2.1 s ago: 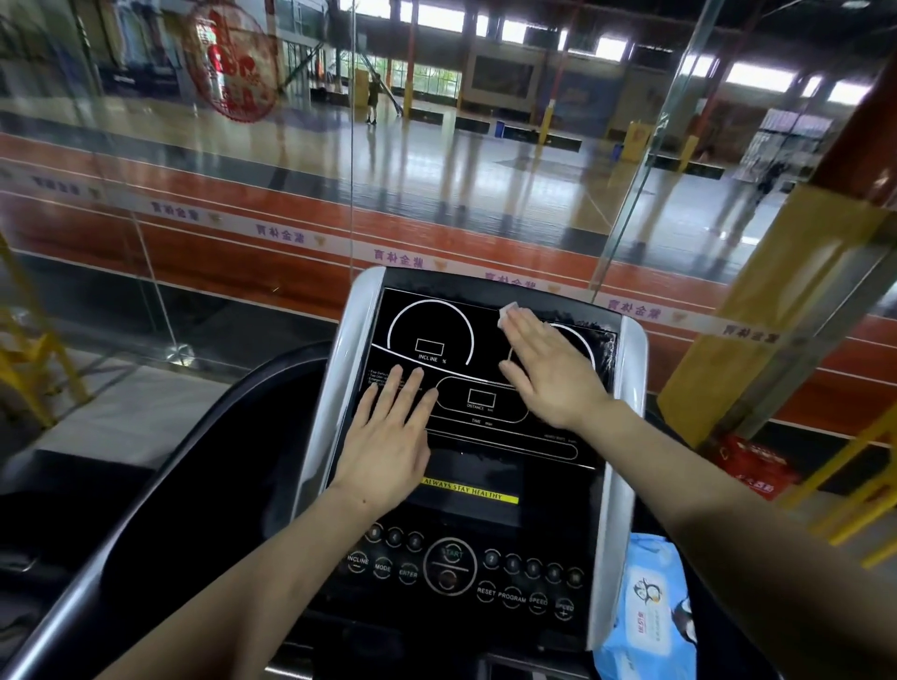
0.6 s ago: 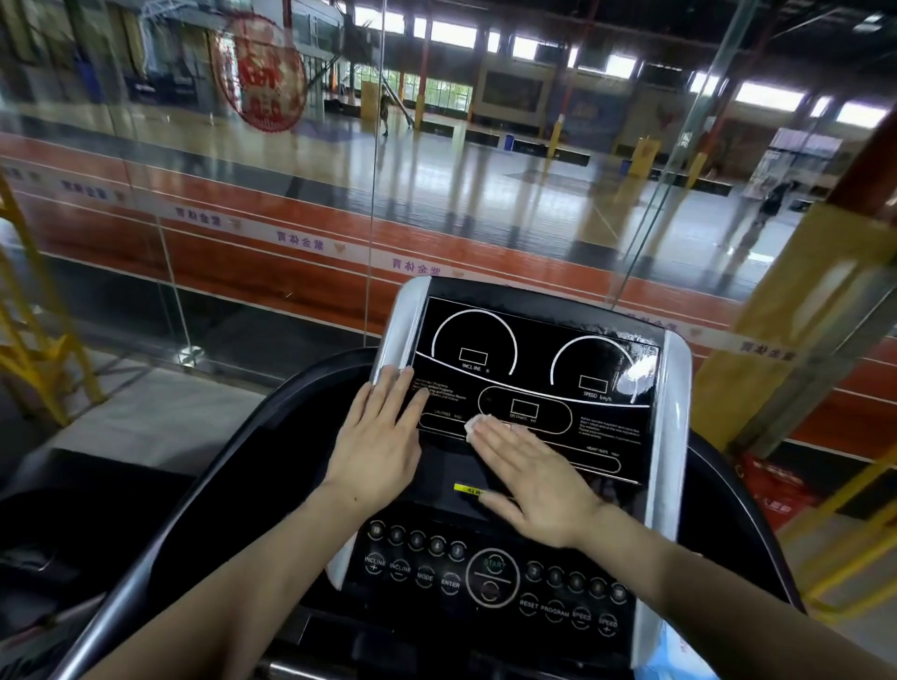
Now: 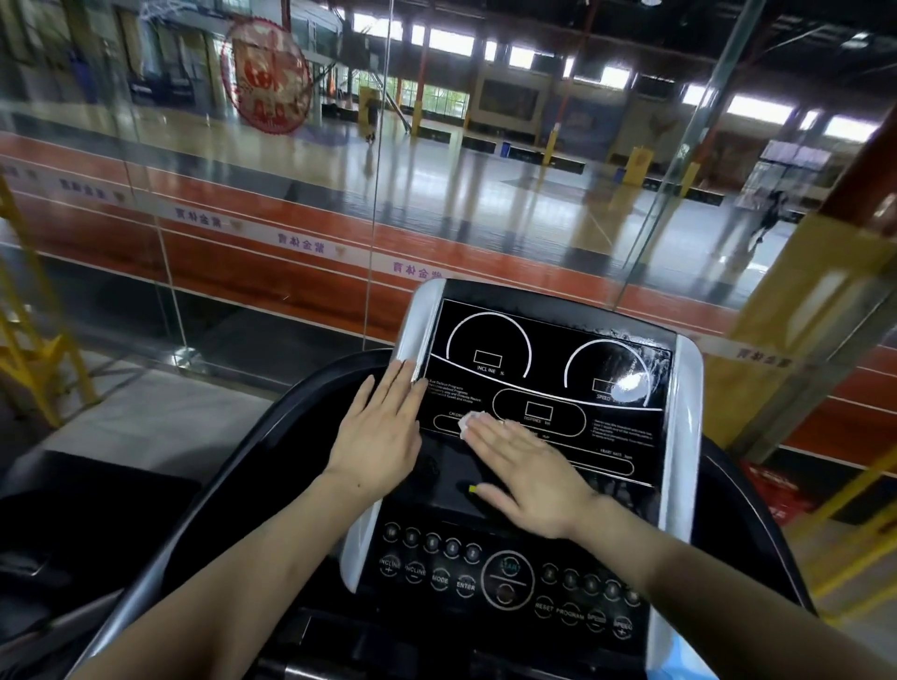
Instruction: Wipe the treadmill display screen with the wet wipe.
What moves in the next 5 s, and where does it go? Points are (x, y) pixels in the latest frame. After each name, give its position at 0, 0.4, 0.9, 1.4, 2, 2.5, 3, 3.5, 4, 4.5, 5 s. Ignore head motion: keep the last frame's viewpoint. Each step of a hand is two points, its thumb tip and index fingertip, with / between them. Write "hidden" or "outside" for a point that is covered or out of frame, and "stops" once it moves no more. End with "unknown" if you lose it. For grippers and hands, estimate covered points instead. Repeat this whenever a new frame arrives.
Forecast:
white wet wipe: (469, 422) (486, 342) (482, 312) (453, 304) (444, 301) (421, 401) (421, 408) (502, 439) (565, 525) (511, 574) (491, 565)
left hand: (413, 422)/(417, 378) (407, 411)/(413, 367) (395, 396)/(408, 348) (395, 397)/(406, 346) (397, 391)/(403, 345) (390, 396)/(405, 348) (391, 395)/(404, 346) (399, 421)/(421, 386) (450, 473)/(464, 458) (494, 554)/(497, 530) (482, 548)/(471, 526)
right hand: (479, 483)/(470, 426) (481, 396)/(488, 345) (473, 359)/(483, 316) (452, 353)/(457, 309) (446, 349)/(448, 308) (437, 453)/(422, 408) (433, 457)/(421, 413) (536, 484)/(498, 441) (568, 525)/(564, 501) (525, 560)/(529, 552) (497, 575)/(505, 551)

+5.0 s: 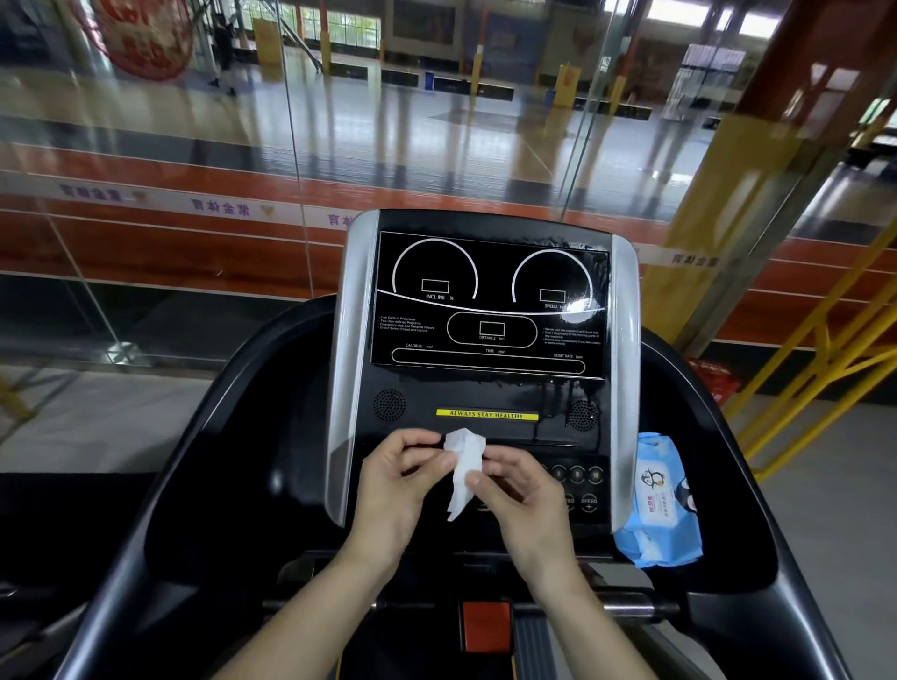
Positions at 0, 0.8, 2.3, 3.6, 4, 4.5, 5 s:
white wet wipe: (464, 470) (439, 477) (445, 471) (430, 522) (440, 506) (462, 499) (484, 501)
left hand: (453, 457)/(441, 441) (428, 450)/(438, 442) (407, 456)/(413, 461) (452, 464)/(443, 460) (430, 455)/(427, 461) (450, 469)/(445, 469) (486, 490)/(489, 480)
right hand: (471, 478)/(475, 456) (451, 474)/(463, 454) (470, 457)/(467, 465) (459, 467)/(459, 458) (446, 482)/(452, 492) (480, 484)/(477, 491) (508, 497)/(491, 479)

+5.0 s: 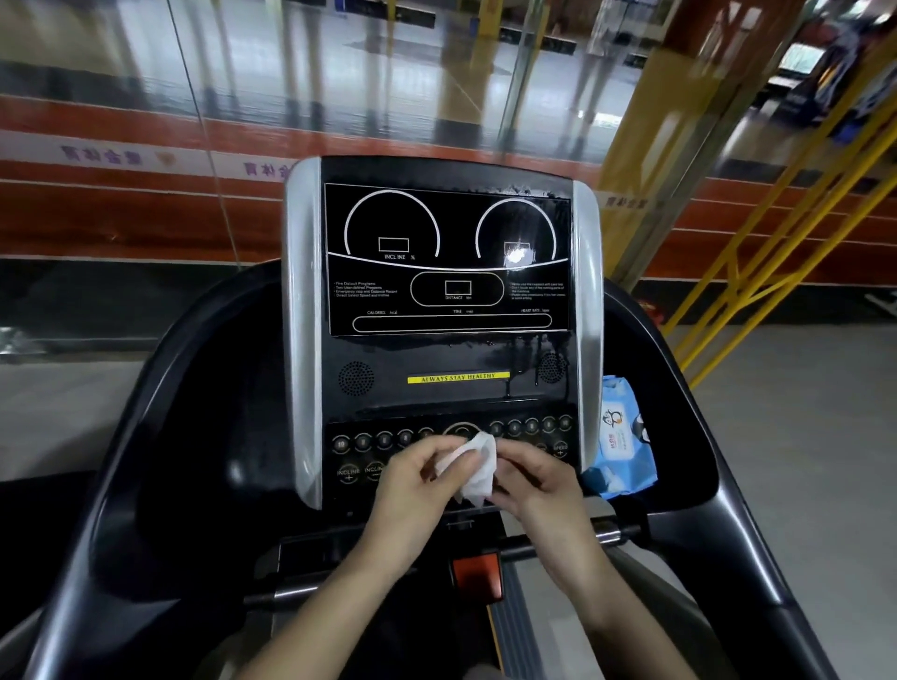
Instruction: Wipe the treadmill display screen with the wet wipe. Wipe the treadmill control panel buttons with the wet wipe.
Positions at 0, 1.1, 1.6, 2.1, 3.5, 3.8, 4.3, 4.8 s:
white wet wipe: (472, 467) (569, 457) (573, 487) (574, 487) (566, 426) (570, 405) (564, 408) (563, 418)
left hand: (474, 455)/(475, 445) (561, 456)/(557, 442) (559, 472)/(569, 471) (558, 470)/(561, 469) (506, 460)/(495, 400) (501, 459)/(494, 399) (478, 449)/(468, 392) (462, 452)/(464, 395)
right hand: (496, 459)/(477, 444) (570, 461)/(574, 432) (573, 481)/(579, 468) (576, 480)/(568, 461) (549, 483)/(567, 435) (551, 458)/(570, 415) (542, 464)/(559, 418) (548, 467)/(562, 423)

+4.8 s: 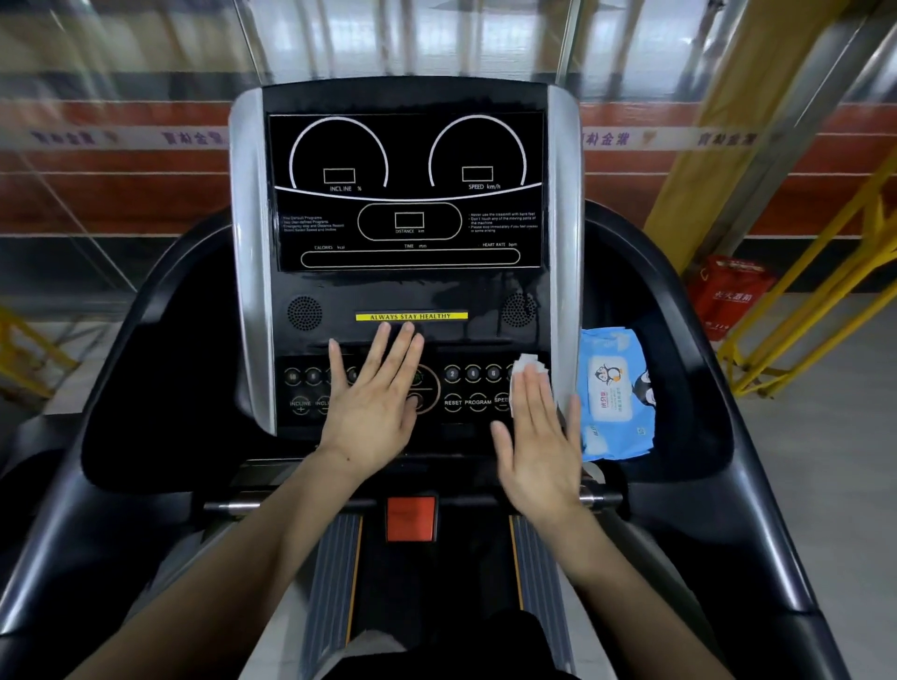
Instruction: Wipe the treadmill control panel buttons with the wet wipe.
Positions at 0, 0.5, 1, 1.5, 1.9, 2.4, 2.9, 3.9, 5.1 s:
white wet wipe: (527, 367) (537, 367) (520, 361) (481, 380) (511, 394) (515, 387) (499, 360) (369, 359) (430, 383)
left hand: (411, 395)/(410, 336) (402, 398)/(394, 340) (395, 399)/(393, 339) (399, 399)/(393, 339) (399, 401)/(394, 340) (401, 402)/(394, 340) (397, 399)/(394, 339) (297, 402)/(288, 345) (285, 420)/(270, 360)
right hand: (504, 418)/(528, 373) (509, 414)/(538, 374) (484, 409)/(512, 367) (458, 432)/(477, 385) (481, 447)/(503, 400) (485, 439)/(508, 391) (466, 410)/(493, 366) (343, 413)/(372, 363) (401, 434)/(430, 386)

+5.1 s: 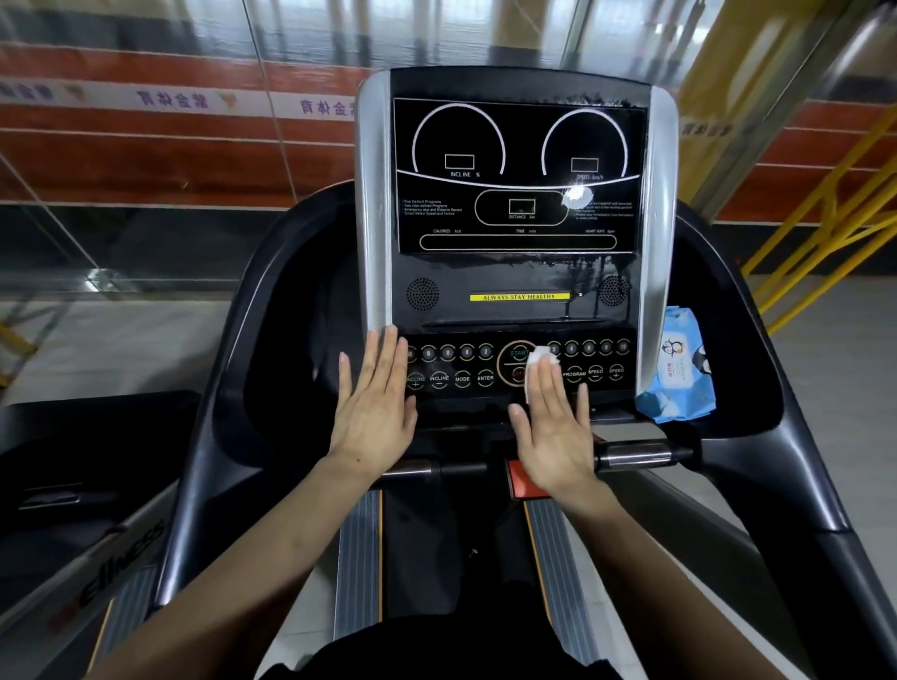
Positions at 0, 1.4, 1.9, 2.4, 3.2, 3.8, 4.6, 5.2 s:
white wet wipe: (541, 358) (474, 341) (460, 338) (436, 338) (432, 380) (440, 345) (401, 337) (430, 338)
left hand: (408, 394)/(395, 338) (366, 398)/(366, 342) (358, 400)/(365, 338) (359, 403)/(366, 339) (354, 413)/(361, 348) (357, 407)/(362, 344) (359, 391)/(368, 327) (356, 394)/(365, 326)
right hand: (518, 403)/(537, 361) (456, 397)/(471, 349) (449, 391)/(464, 344) (430, 395)/(432, 345) (442, 437)/(435, 386) (438, 400)/(441, 349) (420, 391)/(400, 341) (413, 391)/(424, 344)

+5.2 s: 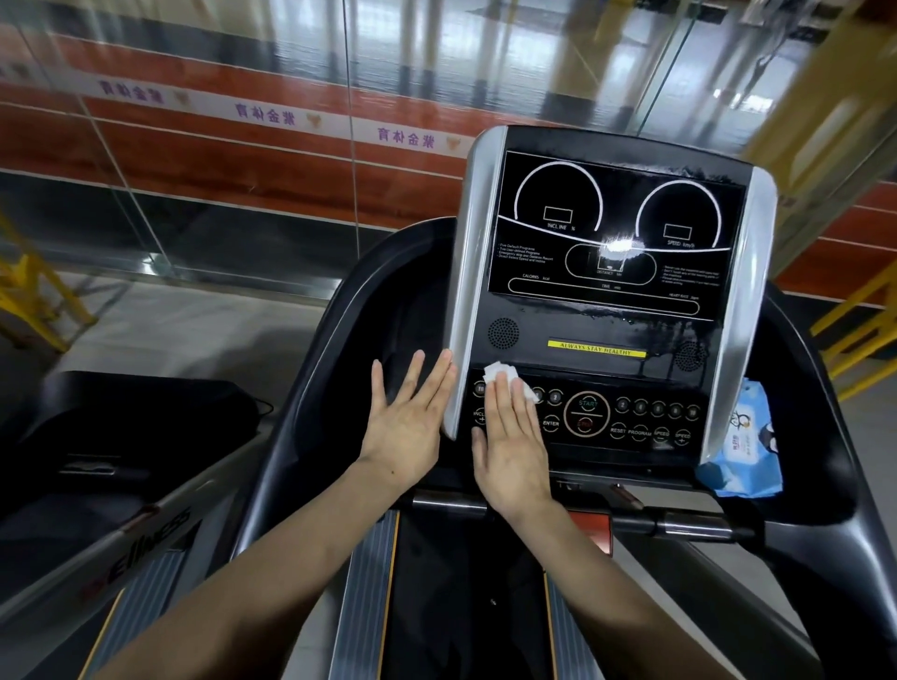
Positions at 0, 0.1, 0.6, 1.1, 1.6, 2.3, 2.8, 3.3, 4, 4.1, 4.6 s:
white wet wipe: (505, 377) (486, 371) (499, 373) (608, 389) (692, 395) (599, 399) (478, 386) (562, 414) (697, 422) (699, 425) (619, 425)
left hand: (428, 422)/(448, 357) (426, 419)/(448, 358) (444, 426)/(454, 362) (532, 433)/(543, 371) (629, 442)/(644, 382) (505, 451)/(507, 388) (439, 440)/(449, 384) (516, 449)/(527, 390) (630, 467)/(640, 409) (618, 466)/(626, 409) (514, 464)/(517, 407)
right hand: (481, 426)/(498, 382) (466, 423)/(478, 375) (487, 427)/(500, 377) (592, 438)/(606, 391) (674, 446)/(696, 403) (565, 437)/(592, 405) (464, 439)/(469, 393) (564, 463)/(563, 418) (672, 468)/(693, 431) (667, 465)/(691, 434) (576, 457)/(610, 430)

